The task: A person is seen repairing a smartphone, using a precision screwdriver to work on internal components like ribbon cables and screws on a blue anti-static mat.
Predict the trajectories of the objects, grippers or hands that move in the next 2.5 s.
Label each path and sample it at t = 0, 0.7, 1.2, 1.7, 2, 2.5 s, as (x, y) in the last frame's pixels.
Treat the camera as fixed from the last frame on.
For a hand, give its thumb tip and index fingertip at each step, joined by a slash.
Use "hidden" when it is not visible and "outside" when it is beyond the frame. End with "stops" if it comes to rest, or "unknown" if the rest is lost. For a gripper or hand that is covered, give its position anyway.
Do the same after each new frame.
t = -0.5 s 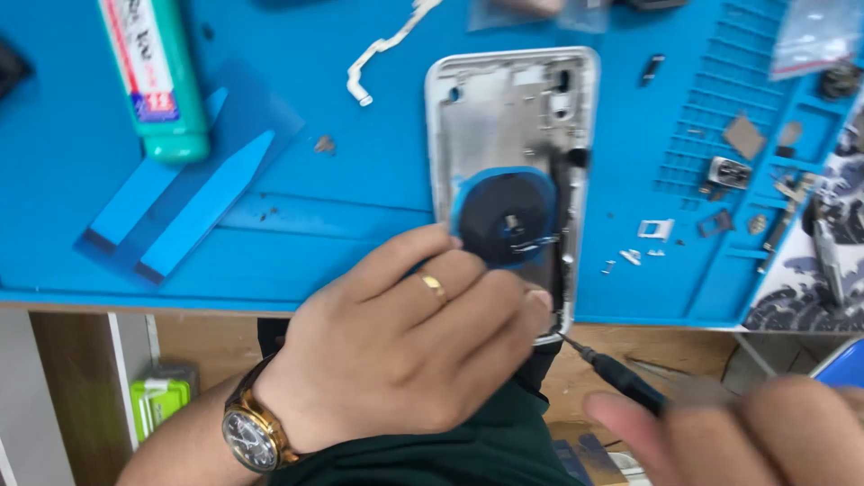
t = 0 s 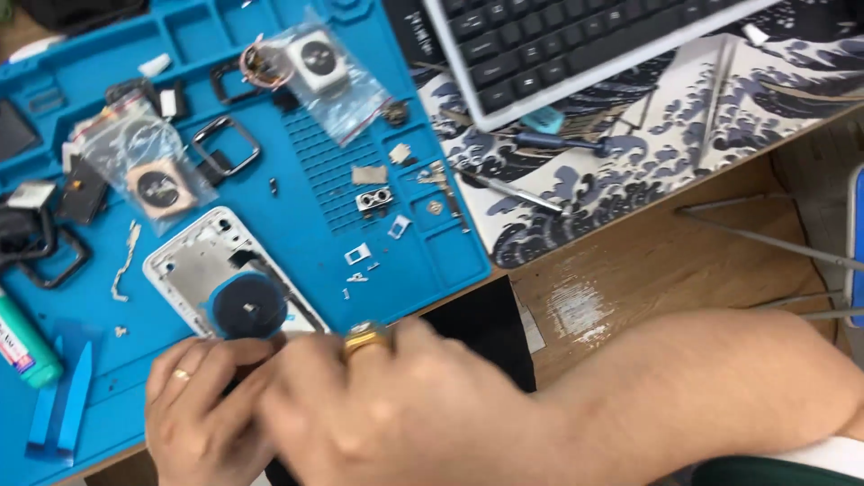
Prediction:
black precision screwdriver: hidden hidden hidden (410, 335) (357, 366) (541, 196)
left hand: (311, 366)/(303, 339) (299, 359)/(298, 356) (311, 376)/(286, 350) (278, 357)/(247, 363) (280, 366)/(250, 357) (327, 369)/(307, 335)
right hand: (315, 359)/(342, 395) (341, 344)/(366, 403) (345, 361)/(362, 371) (391, 373)/(439, 348) (331, 396)/(389, 380) (496, 194)/(506, 190)

